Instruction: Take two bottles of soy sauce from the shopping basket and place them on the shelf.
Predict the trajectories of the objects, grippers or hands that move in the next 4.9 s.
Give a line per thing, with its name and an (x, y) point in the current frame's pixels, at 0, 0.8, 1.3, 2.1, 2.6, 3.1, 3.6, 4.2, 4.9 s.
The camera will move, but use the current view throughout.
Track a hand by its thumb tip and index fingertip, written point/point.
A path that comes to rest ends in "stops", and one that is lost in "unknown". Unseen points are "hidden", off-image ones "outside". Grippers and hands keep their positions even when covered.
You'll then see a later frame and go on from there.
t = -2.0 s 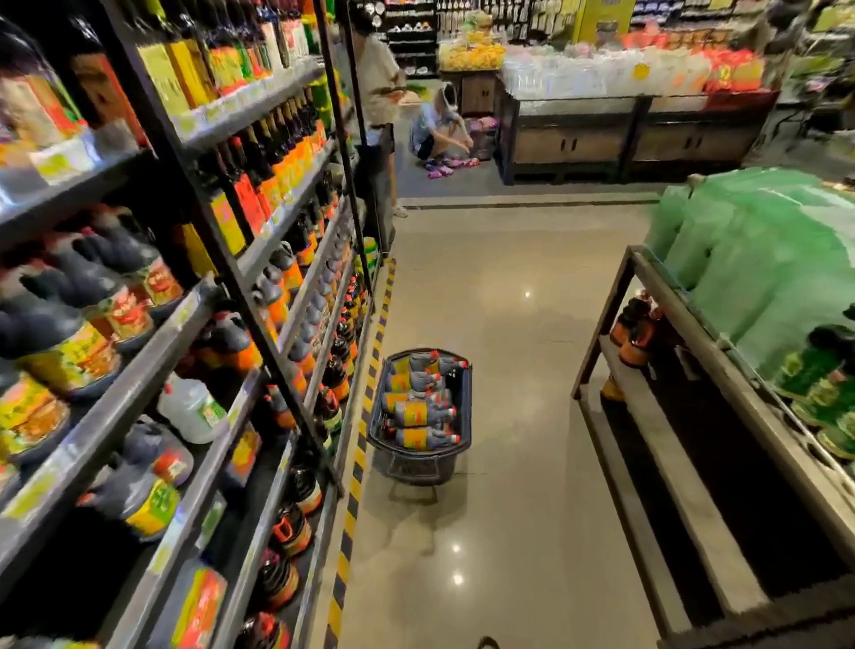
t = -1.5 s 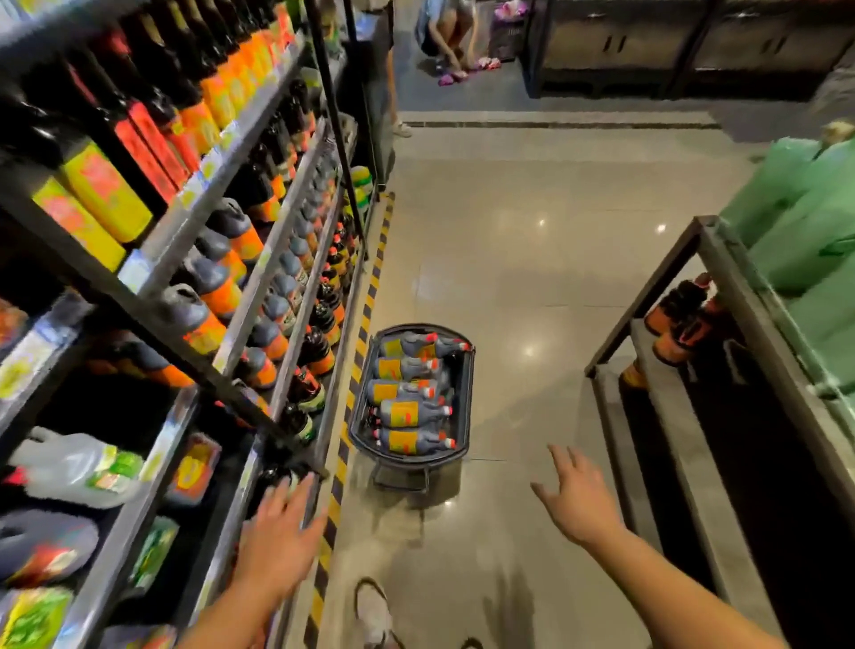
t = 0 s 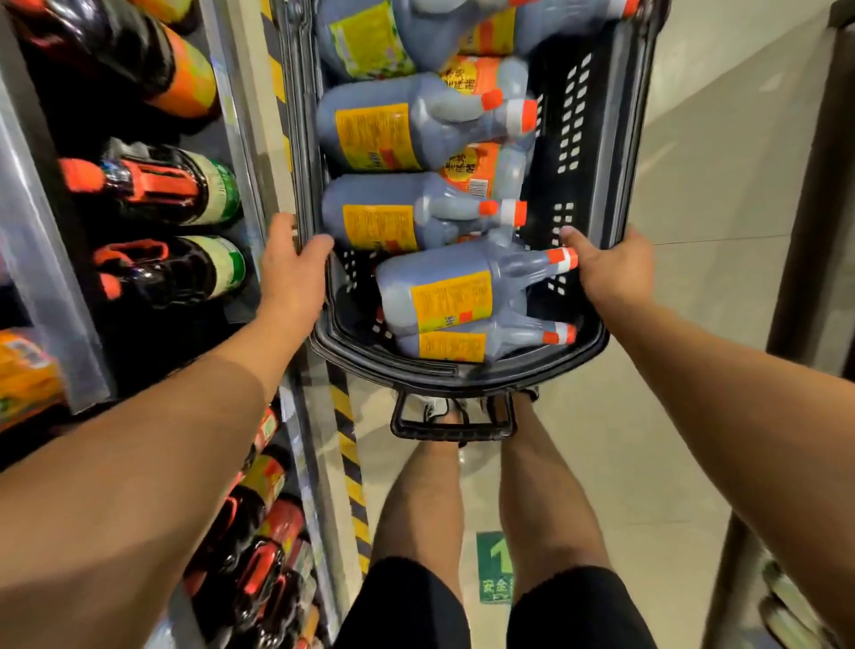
black shopping basket: (465, 181) (460, 258) (454, 414) (458, 604) outside outside outside outside outside
soy sauce jug with yellow label: (452, 288) (452, 297) (446, 440) (441, 603) outside outside outside outside outside
soy sauce jug with yellow label: (461, 341) (460, 353) (460, 479) (447, 630) outside outside outside outside outside
soy sauce jug with yellow label: (398, 124) (387, 186) (389, 356) (401, 545) (407, 635) outside outside outside outside
soy sauce jug with yellow label: (398, 211) (394, 240) (395, 404) (406, 582) outside outside outside stops
soy sauce jug with yellow-green label: (394, 32) hidden hidden hidden hidden outside outside outside outside
soy sauce jug with yellow label: (514, 24) hidden hidden hidden hidden (470, 614) (470, 627) stops
vinegar jug with orange label and yellow circle: (474, 78) hidden hidden hidden hidden outside outside outside outside
left hand: (337, 232)/(310, 234) (342, 276)/(324, 274) (354, 429)/(342, 437) (362, 588)/(354, 573) outside outside outside outside outside
right hand: (561, 225)/(589, 230) (556, 257)/(583, 275) (540, 394)/(571, 397) (523, 591)/(540, 589) outside outside outside outside outside

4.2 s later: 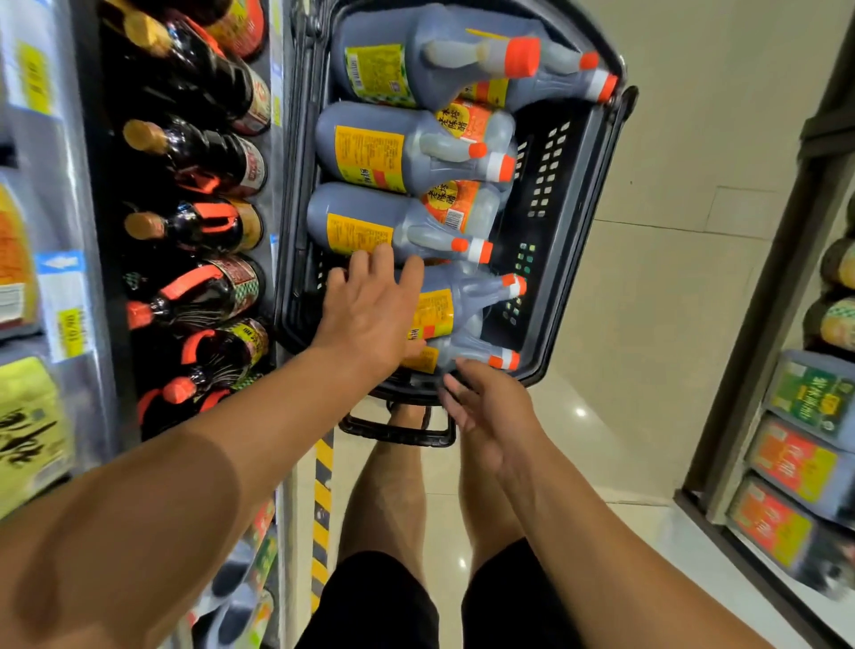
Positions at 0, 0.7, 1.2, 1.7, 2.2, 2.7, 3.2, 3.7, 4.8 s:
soy sauce jug with yellow label: (425, 302) (312, 361) (281, 412) hidden hidden hidden hidden hidden hidden
soy sauce jug with yellow label: (438, 355) (390, 320) (402, 324) (593, 342) hidden hidden hidden hidden hidden
left hand: (423, 344)/(406, 268) (321, 384)/(312, 353) (309, 452)/(294, 392) unknown
right hand: (454, 370)/(451, 364) (375, 303)/(414, 310) (394, 314)/(422, 310) (583, 377)/(640, 351) unknown

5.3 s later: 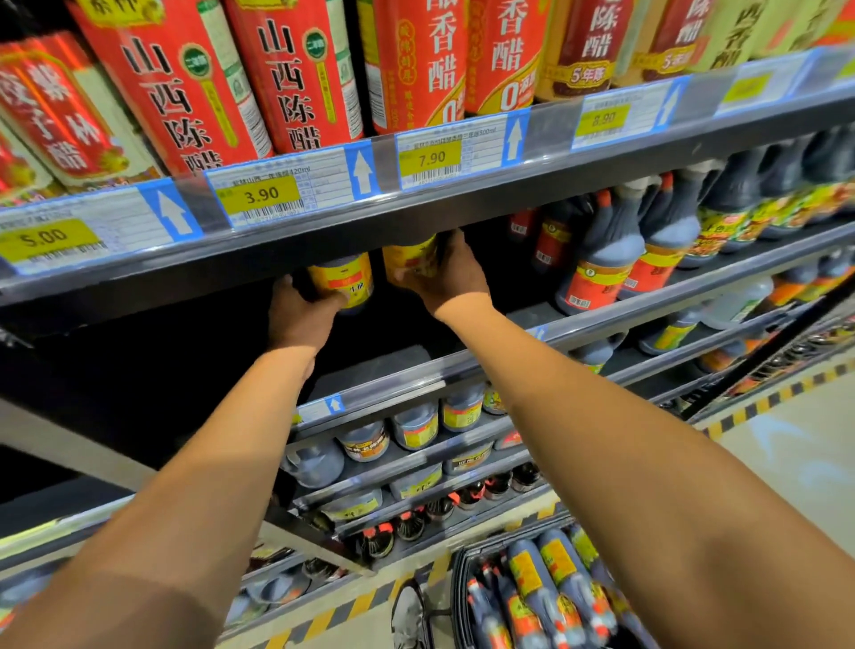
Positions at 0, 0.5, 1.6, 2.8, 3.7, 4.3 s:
soy sauce jug with yellow label: (532, 575) (532, 575) (532, 575) (544, 574) (498, 485) (369, 410)
soy sauce jug with yellow label: (536, 582) (536, 582) (536, 582) outside (672, 575) (558, 382)
left hand: (354, 295)/(303, 274) (519, 503)/(522, 456) (546, 564)/(576, 556) (555, 591)/(562, 560) (569, 584)/(551, 500) (423, 440)/(384, 399)
right hand: (395, 276)/(441, 232) (664, 552)/(681, 551) (531, 583)/(525, 586) (549, 647)/outside (631, 582)/(694, 573) (525, 389)/(560, 364)

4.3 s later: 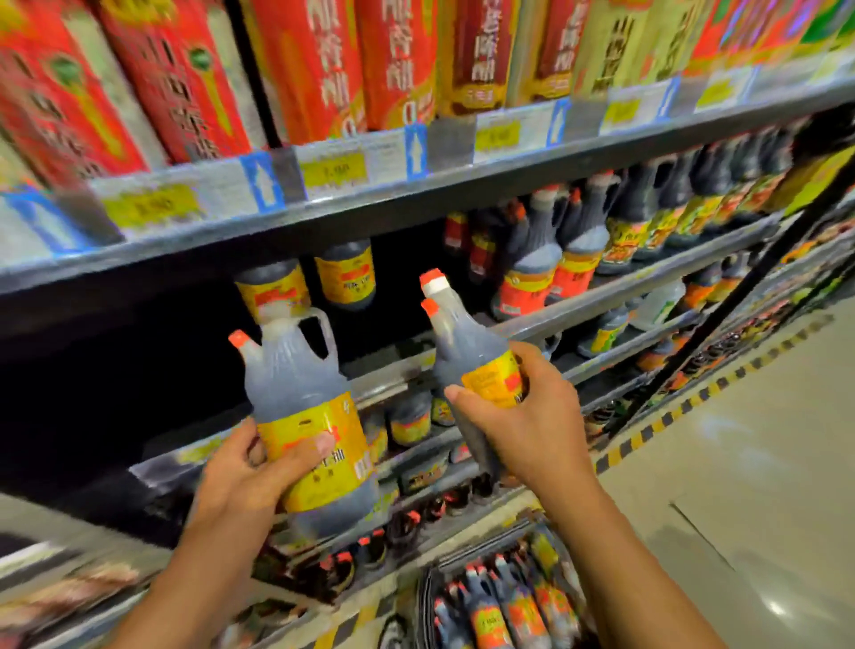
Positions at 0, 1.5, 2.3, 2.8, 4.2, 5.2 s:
soy sauce jug with yellow label: (310, 428) (204, 339) (196, 326) (190, 320) hidden hidden
soy sauce jug with yellow label: (484, 381) (424, 277) (403, 262) (404, 259) hidden hidden
soy sauce jug with yellow-green label: (552, 554) (552, 554) (552, 554) (552, 554) (552, 554) (529, 554)
left hand: (346, 447)/(313, 412) (249, 352)/(172, 325) (215, 310)/(160, 307) (207, 304)/(151, 296) (554, 573)/(567, 545) (528, 579)/(534, 540)
right hand: (452, 391)/(485, 365) (404, 314)/(428, 261) (376, 270)/(405, 243) (386, 266)/(420, 245) outside (588, 588)/(590, 622)

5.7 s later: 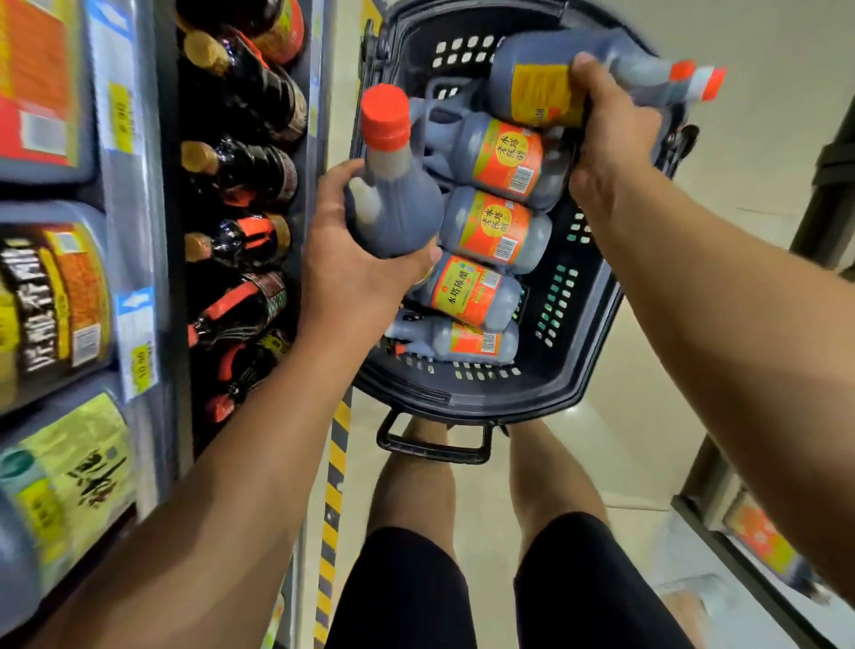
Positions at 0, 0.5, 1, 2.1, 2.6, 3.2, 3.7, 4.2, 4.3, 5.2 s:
soy sauce jug with yellow label: (568, 80) (634, 109) hidden hidden hidden hidden hidden hidden hidden hidden
left hand: (437, 249)/(376, 178) (489, 264)/(355, 164) unknown
right hand: (571, 72)/(601, 97) (608, 106)/(697, 24) unknown

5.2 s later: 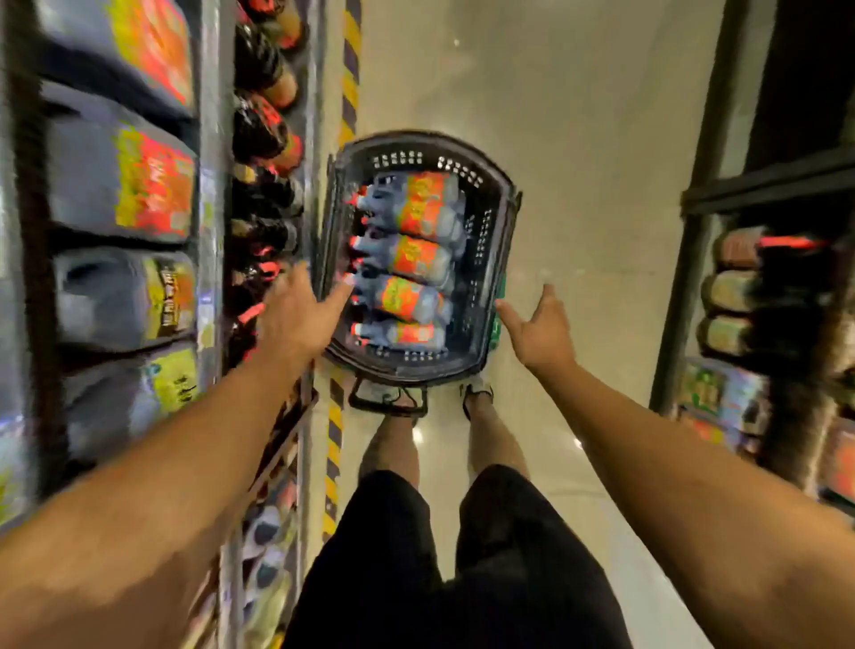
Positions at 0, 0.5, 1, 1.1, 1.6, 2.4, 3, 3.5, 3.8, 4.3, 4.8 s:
black shopping basket: (417, 261) (415, 279) (412, 301) (409, 305) (403, 354) (396, 435) (393, 486) (393, 519) (390, 526) stops
vinegar jug with orange and green label: (403, 297) (402, 298) (400, 300) (399, 304) (392, 361) (383, 466) (381, 526) (375, 573) (373, 588) (375, 589) (370, 584)
vinegar jug with orange label and yellow circle: (418, 214) hidden hidden hidden hidden (390, 400) (389, 462) (387, 514) (386, 525) (382, 516) (401, 523)
left hand: (350, 272)/(307, 264) (344, 278)/(299, 274) (341, 283)/(324, 303) (344, 288)/(326, 304) (334, 348)/(315, 366) (327, 461)/(314, 463) (327, 522)/(309, 517) (324, 570)/(314, 571) (324, 594)/(301, 576) (366, 580)/(360, 568) (369, 575)/(364, 569)
right hand: (497, 297)/(548, 288) (466, 297)/(502, 306) (472, 304)/(492, 317) (471, 308)/(489, 322) (461, 358)/(475, 376) (446, 464)/(456, 466) (441, 529)/(451, 527) (432, 577)/(440, 578) (437, 595)/(459, 582) (372, 542)/(383, 499) (394, 547)/(412, 516)

